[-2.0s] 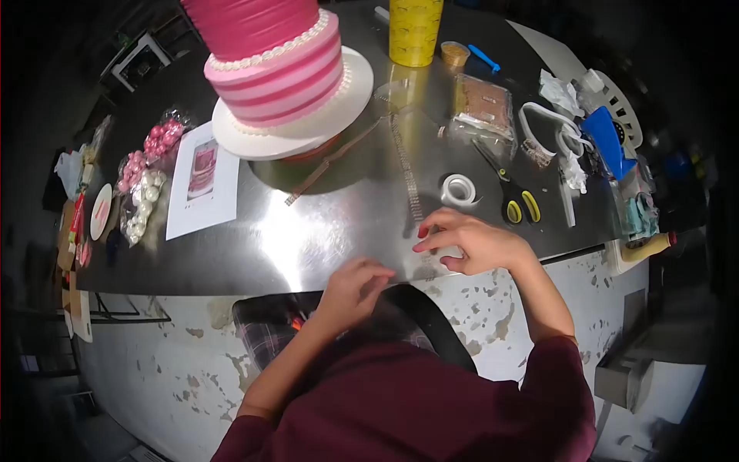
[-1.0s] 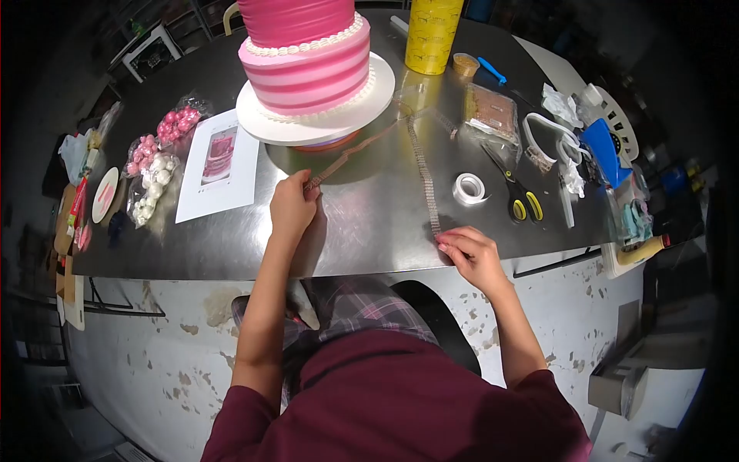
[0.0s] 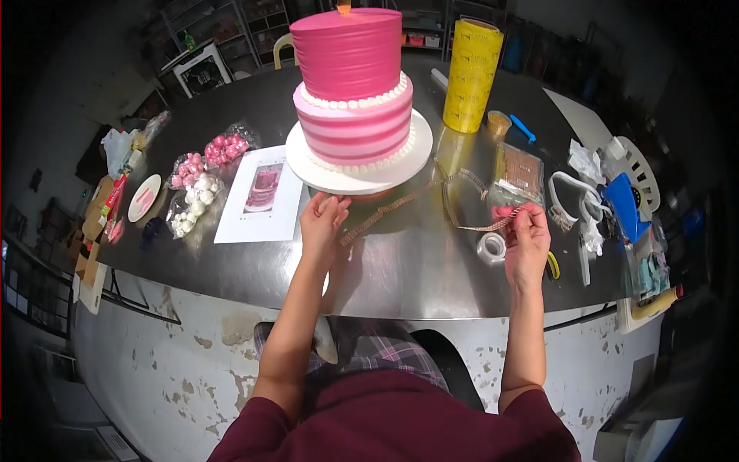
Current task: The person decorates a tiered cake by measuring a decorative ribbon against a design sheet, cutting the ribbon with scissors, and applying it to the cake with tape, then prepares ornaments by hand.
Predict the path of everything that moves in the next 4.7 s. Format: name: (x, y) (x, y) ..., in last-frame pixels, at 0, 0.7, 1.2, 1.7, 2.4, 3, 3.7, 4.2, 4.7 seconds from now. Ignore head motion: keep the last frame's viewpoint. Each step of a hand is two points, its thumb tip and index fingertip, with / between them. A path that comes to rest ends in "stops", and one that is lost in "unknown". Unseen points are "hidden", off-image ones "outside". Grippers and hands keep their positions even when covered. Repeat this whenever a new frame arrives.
rose-gold rhinestone ribbon strip: (450, 214) (521, 217) (521, 261) (452, 248) (401, 220) (397, 264) (419, 268) (348, 218) (347, 208)
left hand: (334, 197)/(331, 189) (481, 256)/(482, 219) (450, 270)/(456, 262) (330, 265)/(330, 263) (282, 240)/(280, 242) (304, 247)/(294, 230) (313, 225)/(311, 213) (291, 191)/(294, 188) (289, 184)/(291, 181)
right hand: (523, 213)/(520, 206) (578, 231)/(572, 218) (633, 263)/(632, 256) (574, 216)/(574, 209) (530, 200)/(527, 192) (477, 233)/(473, 224) (348, 255)/(350, 249) (349, 222)/(354, 219) (347, 213)/(356, 211)

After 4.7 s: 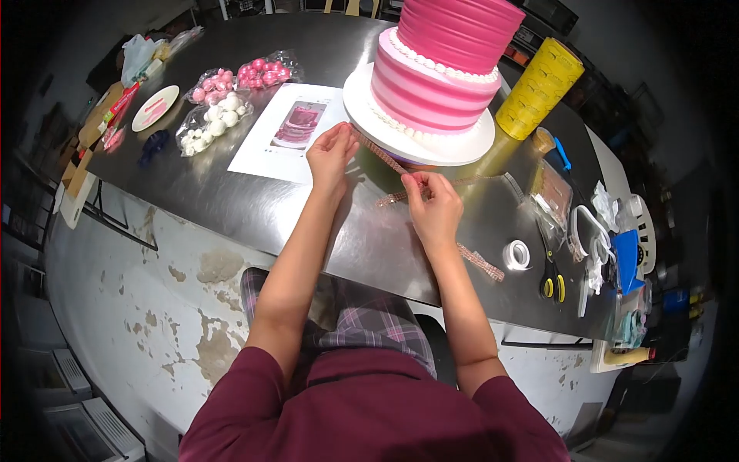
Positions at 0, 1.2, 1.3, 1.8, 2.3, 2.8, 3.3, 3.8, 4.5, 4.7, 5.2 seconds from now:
rose-gold rhinestone ribbon strip: (403, 172) (385, 161) (387, 162) (388, 163) (390, 174) (408, 172) (406, 183) (407, 188) (376, 205) (430, 220) (456, 220)
left hand: (343, 127)/(343, 125) (334, 99)/(338, 98) (336, 100)/(339, 99) (335, 101)/(338, 100) (335, 109)/(339, 108) (339, 115)/(344, 115) (328, 122)/(333, 120) (325, 121)/(329, 119) (366, 170)/(372, 155) (395, 204)/(405, 158) (362, 229)/(368, 222)
right hand: (407, 178)/(416, 179) (386, 165)/(396, 167) (391, 167)/(400, 169) (388, 169)/(397, 175) (391, 183)/(401, 193) (418, 182)/(425, 177) (420, 189)/(422, 187) (421, 193)/(419, 188) (369, 236)/(373, 212) (391, 218)/(387, 209) (517, 209)/(510, 201)

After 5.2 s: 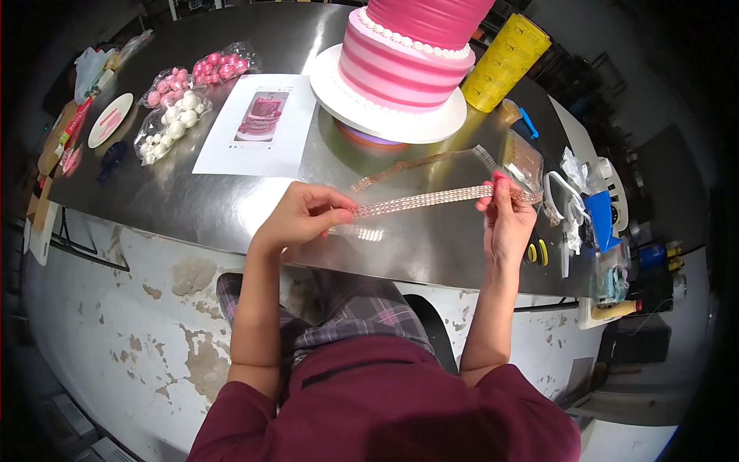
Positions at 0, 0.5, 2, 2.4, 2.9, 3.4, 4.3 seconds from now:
rose-gold rhinestone ribbon strip: (445, 196) (394, 205) (380, 154) stops
left hand: (349, 216)/(353, 208) (364, 232)/(370, 220) (309, 102)/(310, 102) stops
right hand: (503, 180)/(494, 173) (407, 228)/(416, 210) (396, 167)/(403, 171) (400, 168)/(408, 172) stops

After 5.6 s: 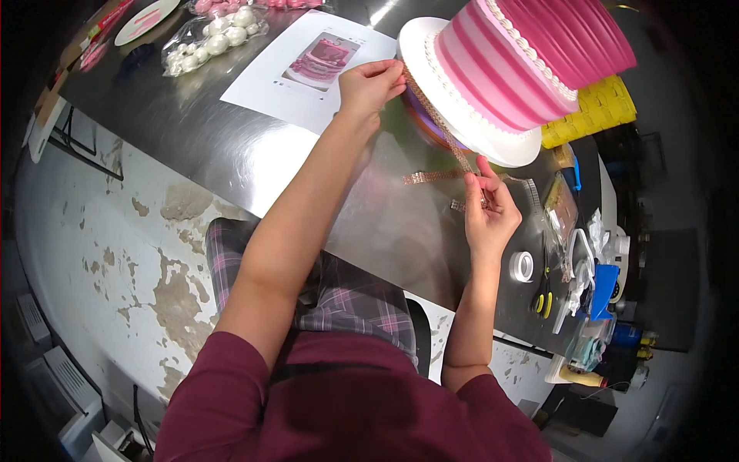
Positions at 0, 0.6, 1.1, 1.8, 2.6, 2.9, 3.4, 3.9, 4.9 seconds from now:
rose-gold rhinestone ribbon strip: (461, 159) (471, 157) (470, 152) (472, 150) (470, 147) (460, 139) (476, 155) (477, 153) (472, 147)
left hand: (401, 65)/(398, 65) (399, 64)/(395, 64) (399, 64)/(395, 63) (398, 61)/(394, 61) (425, 98)/(403, 77) (449, 129)/(432, 97) (445, 124)/(444, 107) (440, 119)/(439, 105) unknown
right hand: (470, 177)/(473, 181) (487, 175)/(494, 183) (489, 170)/(495, 179) (490, 161)/(494, 169) (481, 153)/(490, 163) (464, 142)/(474, 146) (488, 173)/(501, 166) (505, 177)/(516, 162) (506, 169)/(510, 161)

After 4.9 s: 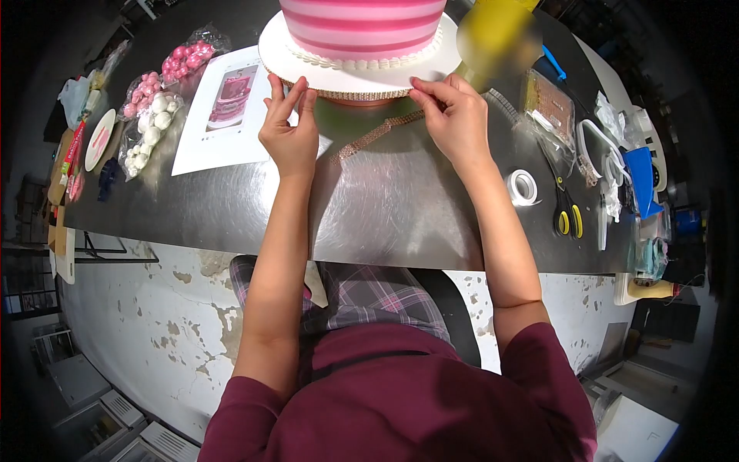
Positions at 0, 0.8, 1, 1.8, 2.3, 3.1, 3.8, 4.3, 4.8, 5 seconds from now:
rose-gold rhinestone ribbon strip: (363, 96) (364, 96) (355, 98) (350, 97) (349, 96) (323, 92) (350, 94) stops
right hand: (414, 94)/(416, 83) (392, 105)/(403, 93) (409, 111)/(419, 107) (410, 99)/(427, 102) (412, 94)/(428, 98) (373, 97)/(404, 98) (418, 105)/(428, 105) (414, 96)/(426, 99) stops

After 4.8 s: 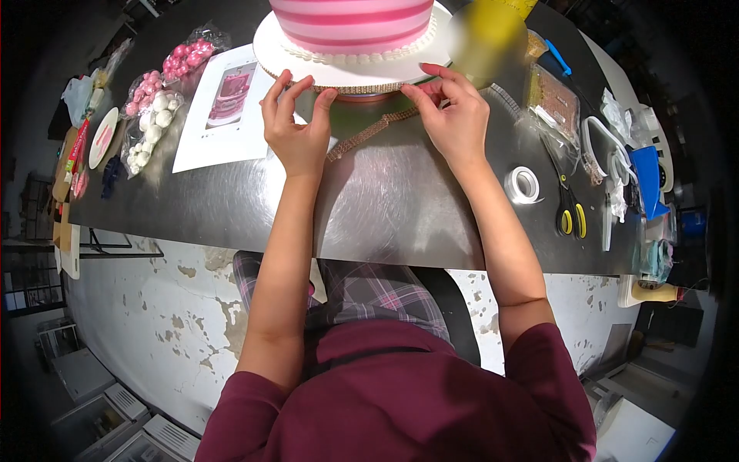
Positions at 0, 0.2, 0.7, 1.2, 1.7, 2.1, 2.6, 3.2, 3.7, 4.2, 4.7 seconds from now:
rose-gold rhinestone ribbon strip: (342, 90) (342, 90) (335, 90) (321, 88) (307, 87) (300, 85) stops
rose-gold rhinestone ribbon strip: (405, 114) (405, 114) (405, 114) (405, 114) (422, 108) (431, 126) (468, 112) (431, 108) (471, 113) (464, 118) (465, 118)
left hand: (333, 92)/(311, 81) (335, 92)/(311, 81) (324, 88)/(304, 77) (352, 91)/(285, 72) (330, 88)/(276, 75) (315, 98)/(297, 97) (338, 115)/(342, 105) (366, 110)/(356, 91) (362, 91)/(362, 80) (360, 90)/(357, 79) (364, 93)/(356, 82)
right hand: (408, 89)/(423, 92) (407, 88)/(421, 91) (399, 86)/(426, 86) (402, 75)/(438, 77) (360, 139)/(353, 124) (366, 154)/(364, 145) (402, 122)/(395, 117) (396, 107)/(404, 104) (387, 92)/(395, 85) stops

